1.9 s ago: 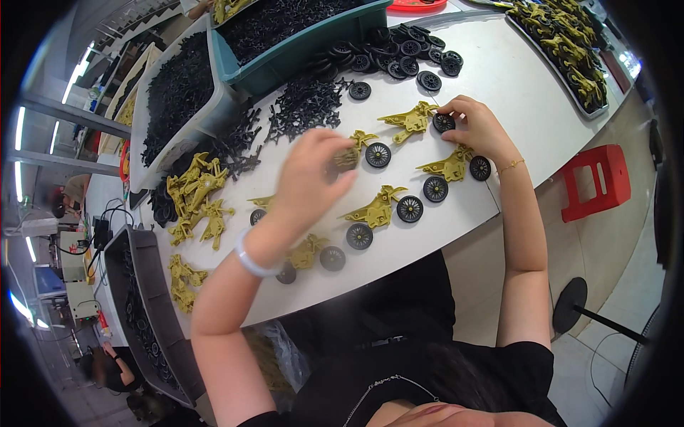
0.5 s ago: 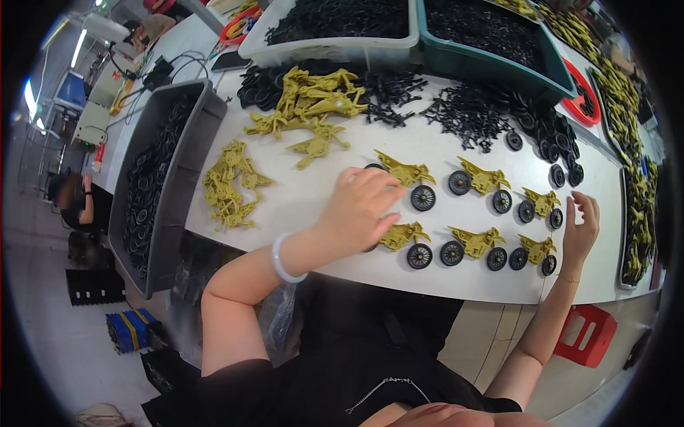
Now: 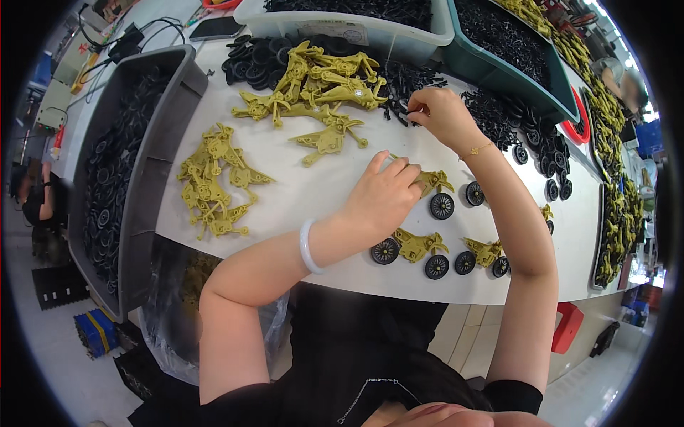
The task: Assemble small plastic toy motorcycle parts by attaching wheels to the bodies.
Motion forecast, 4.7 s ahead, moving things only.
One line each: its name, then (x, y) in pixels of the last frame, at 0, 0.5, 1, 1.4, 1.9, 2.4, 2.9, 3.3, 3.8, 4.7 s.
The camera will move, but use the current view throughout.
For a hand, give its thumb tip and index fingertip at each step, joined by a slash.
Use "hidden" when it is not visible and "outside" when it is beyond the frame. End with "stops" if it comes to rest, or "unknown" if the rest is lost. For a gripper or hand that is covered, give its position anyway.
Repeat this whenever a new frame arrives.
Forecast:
yellow toy motorcycle: (427, 179) (421, 177) (418, 175) (421, 179) (422, 178) (423, 181) (421, 181) (421, 179) (417, 177) (413, 175)
black toy handlebar: (413, 115) (428, 138) (439, 149) (435, 168) (436, 171) (428, 171) (421, 167) (422, 163) (423, 156) (416, 155)
black toy handlebar: hidden (433, 120) (424, 153) stops
small black toy kickstand: hidden hidden hidden hidden hidden hidden hidden (499, 156) (432, 190) (422, 197)
right hand: (416, 121)/(416, 112) (436, 138)/(440, 122) (438, 153)/(435, 141) (441, 176)/(431, 165) (445, 169)/(442, 166) (435, 174)/(432, 172) (432, 170)/(426, 162) (501, 158)/(503, 146) (446, 199)/(442, 192) (429, 203)/(433, 201)

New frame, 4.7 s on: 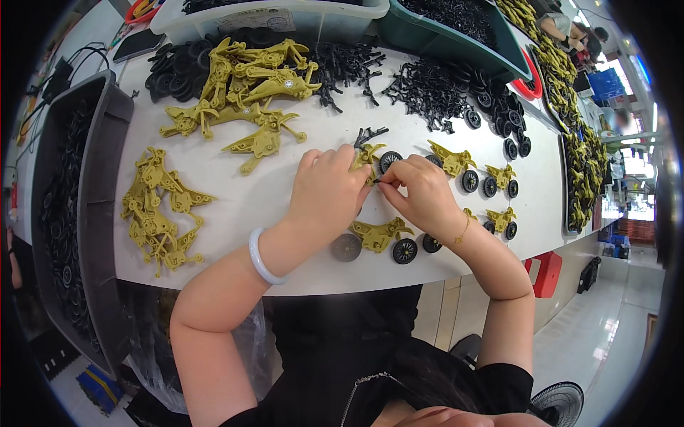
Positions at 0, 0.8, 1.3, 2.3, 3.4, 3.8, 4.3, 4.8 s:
yellow toy motorcycle: (364, 160) (358, 158) (358, 155) (325, 171) stops
yellow toy motorcycle: (453, 161) (453, 161) (453, 161) (453, 161) (435, 165) (434, 164) (414, 156) (421, 153)
black toy handlebar: (364, 138) (354, 140) (353, 139) (343, 150) stops
black toy handlebar: (375, 132) (375, 132) (375, 132) (377, 134) (434, 146) (430, 148) (420, 137) (421, 132)
small black toy kickstand: (377, 181) hidden hidden (326, 199) hidden hidden hidden hidden
small black toy kickstand: hidden hidden hidden hidden hidden hidden (433, 118) (452, 126)
left hand: (363, 191)/(367, 174) (358, 187)/(359, 175) (355, 186)/(357, 171) (308, 176)/(322, 168) (416, 179)/(421, 174) (415, 180)/(418, 177) (398, 173)/(399, 173) (406, 171)/(408, 169)
right hand: (386, 186)/(390, 183) (372, 198)/(372, 194) (368, 197)/(369, 190) (400, 137)/(399, 130) (439, 151)/(436, 149) (431, 152)/(429, 148) (435, 119)/(435, 112) (453, 141)/(449, 132)

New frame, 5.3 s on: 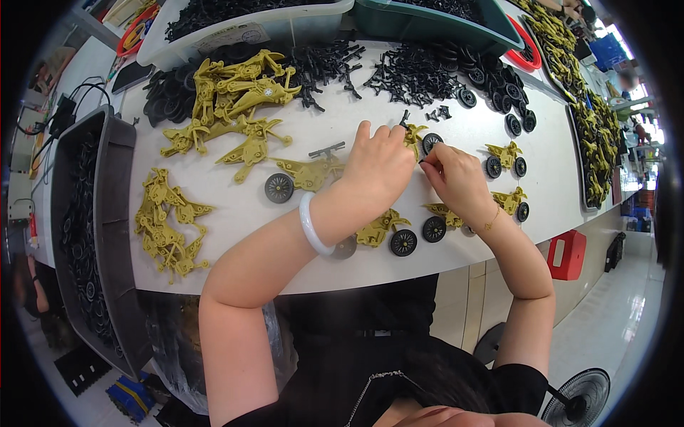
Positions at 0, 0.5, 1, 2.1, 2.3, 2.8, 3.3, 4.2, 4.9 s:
yellow toy motorcycle: (413, 137) (413, 137) (411, 135) (402, 146) stops
yellow toy motorcycle: (378, 228) (378, 228) (378, 228) (391, 228) (393, 229) (383, 233) (384, 229) (385, 226) (363, 226)
black toy handlebar: hidden hidden hidden (393, 210) (391, 212) (389, 214) (386, 208) (380, 206) (369, 209)
small black toy kickstand: hidden hidden hidden hidden hidden hidden (435, 117) (388, 253) (364, 255)
left hand: (404, 159)/(397, 161) (403, 161)/(397, 162) (399, 162)/(397, 162) (371, 246)/(385, 230) (373, 246)/(388, 231) (371, 256)/(379, 240) (373, 256)/(381, 236) (374, 254)/(380, 234) (342, 245)/(350, 236)
right hand: (428, 168)/(435, 165) (423, 168)/(429, 171) (420, 167)/(426, 167) (404, 215)/(398, 205) (402, 218)/(399, 209) (421, 166)/(422, 160) (438, 120)/(442, 115) (396, 263)/(399, 264) (402, 158)/(404, 153)

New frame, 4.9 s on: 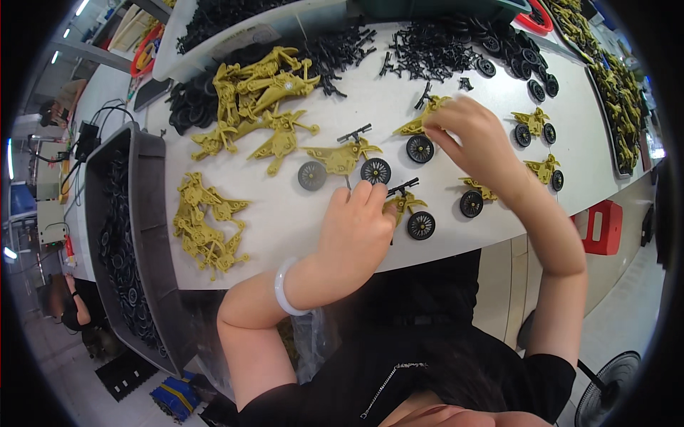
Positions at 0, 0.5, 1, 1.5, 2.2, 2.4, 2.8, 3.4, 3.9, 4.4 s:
yellow toy motorcycle: (481, 189) (481, 189) (495, 190) (478, 188) (477, 190) (479, 188) (478, 191) (477, 189) (474, 185) (467, 180)
black toy handlebar: hidden hidden hidden (340, 73) (450, 104) (471, 161) (473, 177) (473, 175) (475, 167) (469, 158)
small black toy kickstand: (403, 233) (382, 236) (384, 233) (384, 233) (384, 233) (384, 233) (384, 233) (384, 233) (384, 233) hidden
small black toy kickstand: hidden hidden hidden hidden hidden (469, 84) (469, 84) (469, 84) (464, 80) (492, 179)
left hand: (380, 225)/(387, 216) (392, 211)/(392, 200) (474, 223)/(488, 194) (458, 225)/(467, 196) (466, 217)/(466, 202) (464, 217)/(467, 200) (463, 217)/(469, 199) (466, 215)/(469, 201) (462, 211)/(471, 197) (461, 204)/(472, 191)
right hand: (430, 133)/(431, 127) (376, 78)/(370, 67) (359, 79)/(355, 83) (352, 89)/(344, 90) (454, 117)/(449, 111) (479, 160)/(479, 154) (484, 176)/(481, 171) (483, 176)/(480, 173) (461, 78)/(464, 72) (496, 193)/(495, 184)

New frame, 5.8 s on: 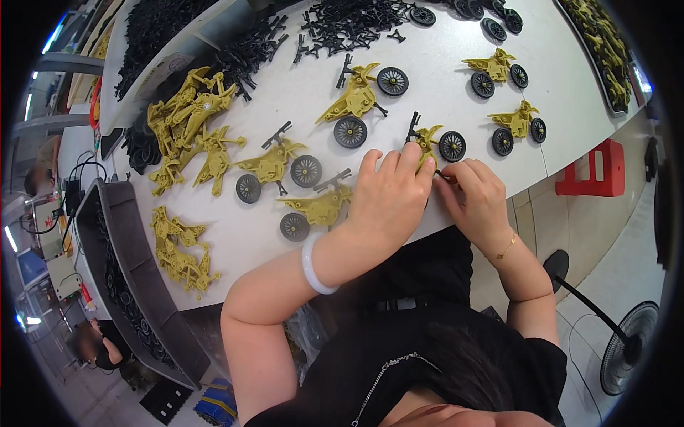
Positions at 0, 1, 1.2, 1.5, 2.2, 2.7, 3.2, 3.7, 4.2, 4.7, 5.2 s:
yellow toy motorcycle: (495, 66) (495, 66) (495, 66) (495, 66) (476, 67) (473, 64) (460, 68) (468, 58) (469, 53) (467, 51) (469, 47)
yellow toy motorcycle: (424, 147) (430, 154) (426, 154) (422, 156) (413, 162) stops
black toy handlebar: (413, 127) (431, 131) (420, 131) hidden hidden hidden hidden hidden hidden hidden hidden
black toy handlebar: hidden hidden (282, 47) (451, 0) (455, 50) (451, 54) (452, 49) (453, 43) (448, 34) (448, 33) (452, 31)
small black toy kickstand: (444, 176) (431, 190) (427, 190) (425, 191) stops
small black toy kickstand: hidden hidden hidden (397, 36) (397, 36) (397, 36) (387, 36) (428, 4) (483, 68) hidden hidden
left hand: (418, 180)/(430, 162) (413, 181)/(417, 176) (412, 185)/(415, 180) (449, 162)/(459, 149) (460, 83)/(464, 75) (460, 81)/(466, 75) (459, 81)/(458, 79) (459, 78)/(454, 75) (466, 65)/(458, 68) (465, 66)/(459, 69) (461, 70)/(458, 72)
right hand: (440, 183)/(450, 175) (314, 37)/(304, 39) (308, 40)/(303, 36) (465, 7)/outside (473, 51)/(463, 49) (466, 54)/(458, 51) (399, 33)/(395, 30) (438, 15)/(436, 7) (486, 74)/(486, 71) (482, 73)/(483, 72) (477, 72)/(483, 69)

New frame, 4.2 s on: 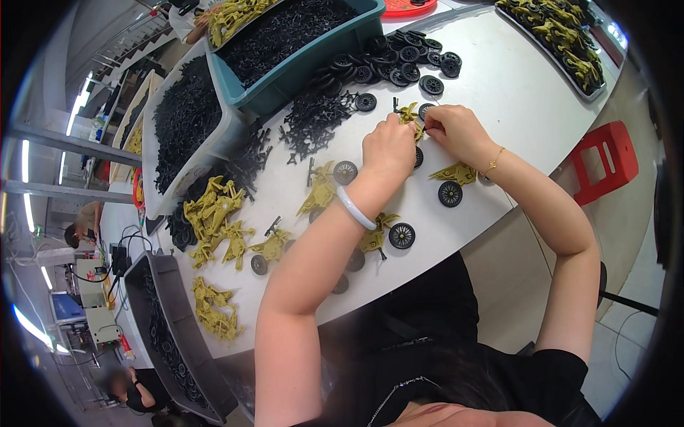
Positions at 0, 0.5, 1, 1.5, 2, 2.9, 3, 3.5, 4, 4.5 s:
black toy handlebar: hidden hidden hidden (274, 141) (320, 108) (458, 153) (457, 160) (453, 163) (451, 156) (448, 148)
small black toy kickstand: hidden hidden hidden hidden hidden hidden hidden hidden (345, 112) (359, 93)
left hand: (412, 131)/(409, 135) (411, 133)/(410, 136) (409, 137)/(410, 139) (429, 192)/(429, 168) (441, 226)/(448, 190) (451, 196)/(452, 188) (455, 195)/(453, 187) (456, 194)/(452, 189) (454, 190)/(453, 186) (454, 183)/(448, 181)
right hand: (432, 132)/(431, 129) (431, 131)/(432, 130) (427, 132)/(433, 126) (287, 141)/(284, 140) (328, 113)/(329, 108) (466, 161)/(458, 154) (466, 167)/(460, 162) (464, 168)/(456, 162) (351, 108)/(347, 107) (372, 94)/(367, 88)

